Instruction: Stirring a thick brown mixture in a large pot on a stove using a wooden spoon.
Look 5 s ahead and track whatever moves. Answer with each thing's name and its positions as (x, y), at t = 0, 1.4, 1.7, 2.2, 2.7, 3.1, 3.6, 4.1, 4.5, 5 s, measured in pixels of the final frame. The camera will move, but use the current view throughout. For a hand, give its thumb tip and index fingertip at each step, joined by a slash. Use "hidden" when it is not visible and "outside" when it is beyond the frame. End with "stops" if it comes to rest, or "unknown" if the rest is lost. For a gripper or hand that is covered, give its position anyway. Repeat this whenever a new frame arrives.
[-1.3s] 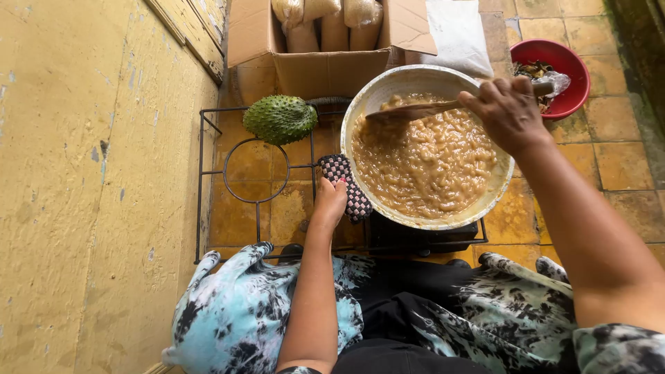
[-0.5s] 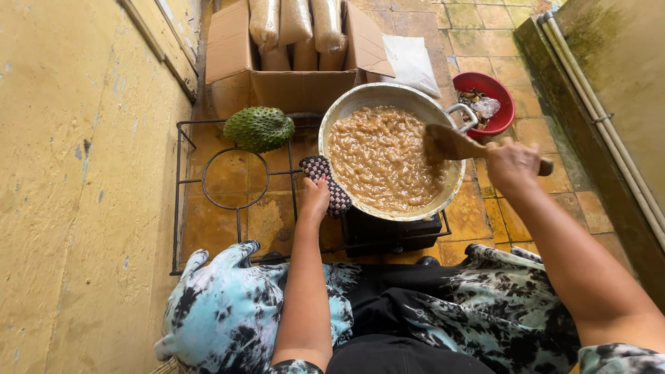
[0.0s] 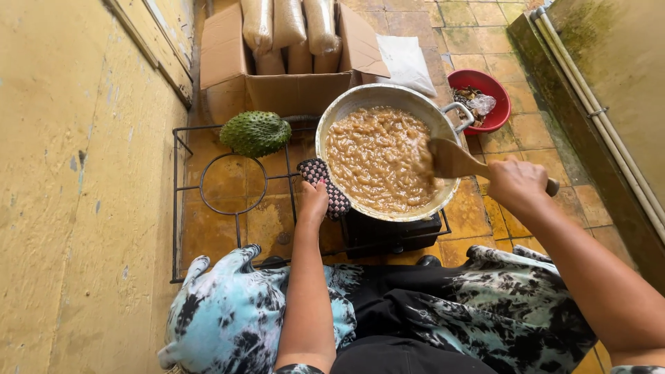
wooden spoon: (482, 169) (489, 188) (449, 194) (462, 209) (444, 189) (419, 215) (387, 174) (352, 177) (393, 136) (428, 156)
right hand: (503, 178)/(495, 184) (528, 188)/(535, 191) (473, 200)/(470, 206) (490, 214)/(479, 219) (467, 200)/(462, 208) (438, 222)/(431, 228) (395, 186)/(393, 194) (354, 190)/(356, 199) (391, 147)/(388, 151) (441, 174)/(443, 175)

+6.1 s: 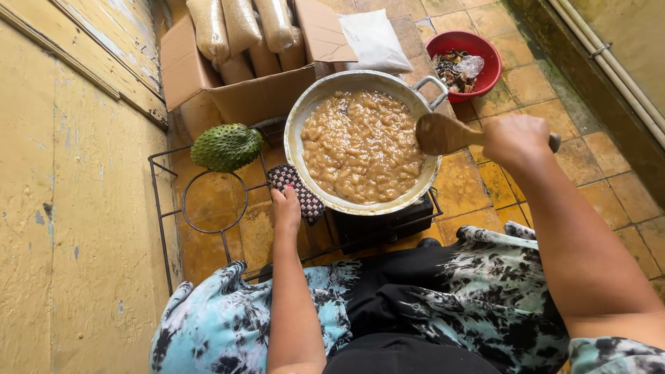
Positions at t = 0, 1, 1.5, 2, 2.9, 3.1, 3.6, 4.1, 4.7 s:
wooden spoon: (479, 137) (409, 114) (382, 123) (419, 130) (412, 138) (407, 130) (411, 131) (392, 138) (362, 150)
right hand: (496, 148)/(490, 148) (422, 123)/(419, 118) (396, 134)/(392, 131) (438, 135)/(433, 146) (433, 142)/(421, 142) (427, 143)/(417, 130) (424, 146)/(417, 128) (409, 151)/(400, 137) (379, 162)/(372, 150)

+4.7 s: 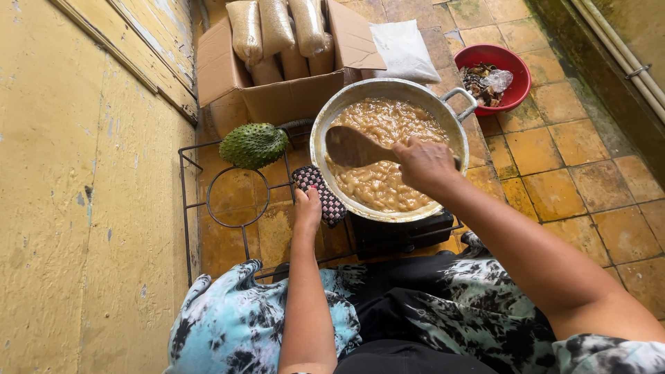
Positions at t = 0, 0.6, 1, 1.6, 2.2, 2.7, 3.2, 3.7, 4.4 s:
wooden spoon: (389, 155) (393, 140) (390, 140) (430, 146) (432, 150) (459, 146) (452, 161) (461, 152) (471, 160)
right hand: (406, 168)/(398, 156) (408, 155)/(410, 148) (401, 156)/(405, 147) (441, 158)/(447, 160) (449, 164)/(440, 145) (482, 157)/(465, 149) (474, 163)/(456, 160) (483, 164)/(468, 153) (493, 167)/(476, 157)

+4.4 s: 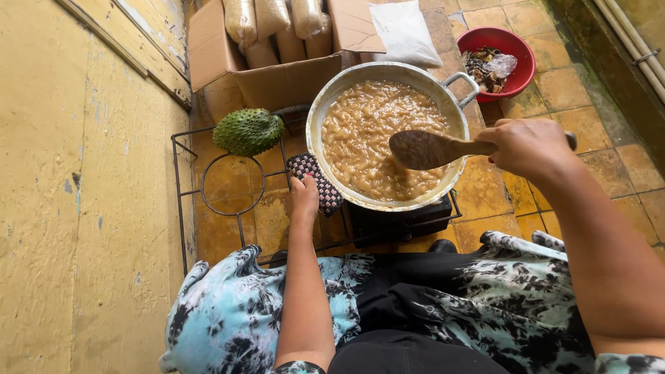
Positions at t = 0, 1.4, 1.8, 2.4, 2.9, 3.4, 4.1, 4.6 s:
wooden spoon: (472, 148) (484, 170) (485, 150) (485, 130) (490, 134) (521, 118) (501, 118) (481, 144)
right hand: (494, 154)/(477, 144) (511, 157)/(497, 168) (505, 147)/(489, 146) (500, 123)/(495, 125) (510, 131)/(501, 125) (542, 109)/(535, 108) (534, 129)/(522, 128) (497, 155)/(496, 151)

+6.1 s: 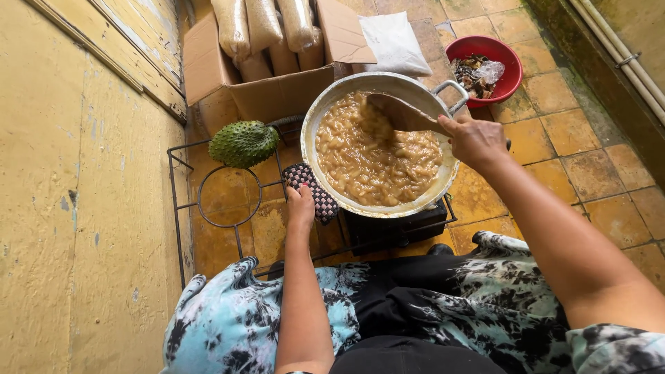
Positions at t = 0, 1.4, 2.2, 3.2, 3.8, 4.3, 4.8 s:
wooden spoon: (435, 125) (493, 161) (478, 180) (472, 177) (454, 168) (418, 176) (393, 191)
right hand: (456, 141)/(443, 122) (508, 164)/(513, 175) (490, 187)/(494, 192) (495, 182)/(487, 180) (481, 173)/(475, 167) (442, 182)/(436, 179) (413, 200)/(408, 199)

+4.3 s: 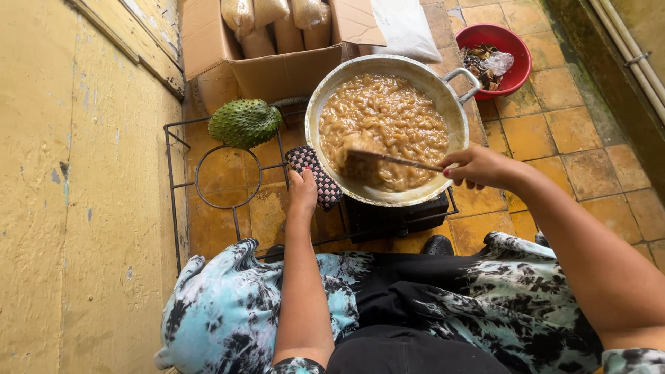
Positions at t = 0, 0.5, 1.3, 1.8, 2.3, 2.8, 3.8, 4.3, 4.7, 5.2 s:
wooden spoon: (423, 166) (396, 180) (375, 158) (358, 156) (410, 123) (498, 119) (504, 136) (501, 140) (482, 152) (483, 171)
right hand: (447, 173)/(440, 170) (416, 190)/(410, 189) (381, 164)/(383, 162) (364, 165)/(367, 164) (428, 143)/(429, 137) (509, 127)/(515, 127) (514, 147)/(515, 145) (519, 149)/(520, 158) (490, 164)/(498, 173) (496, 175)/(505, 184)

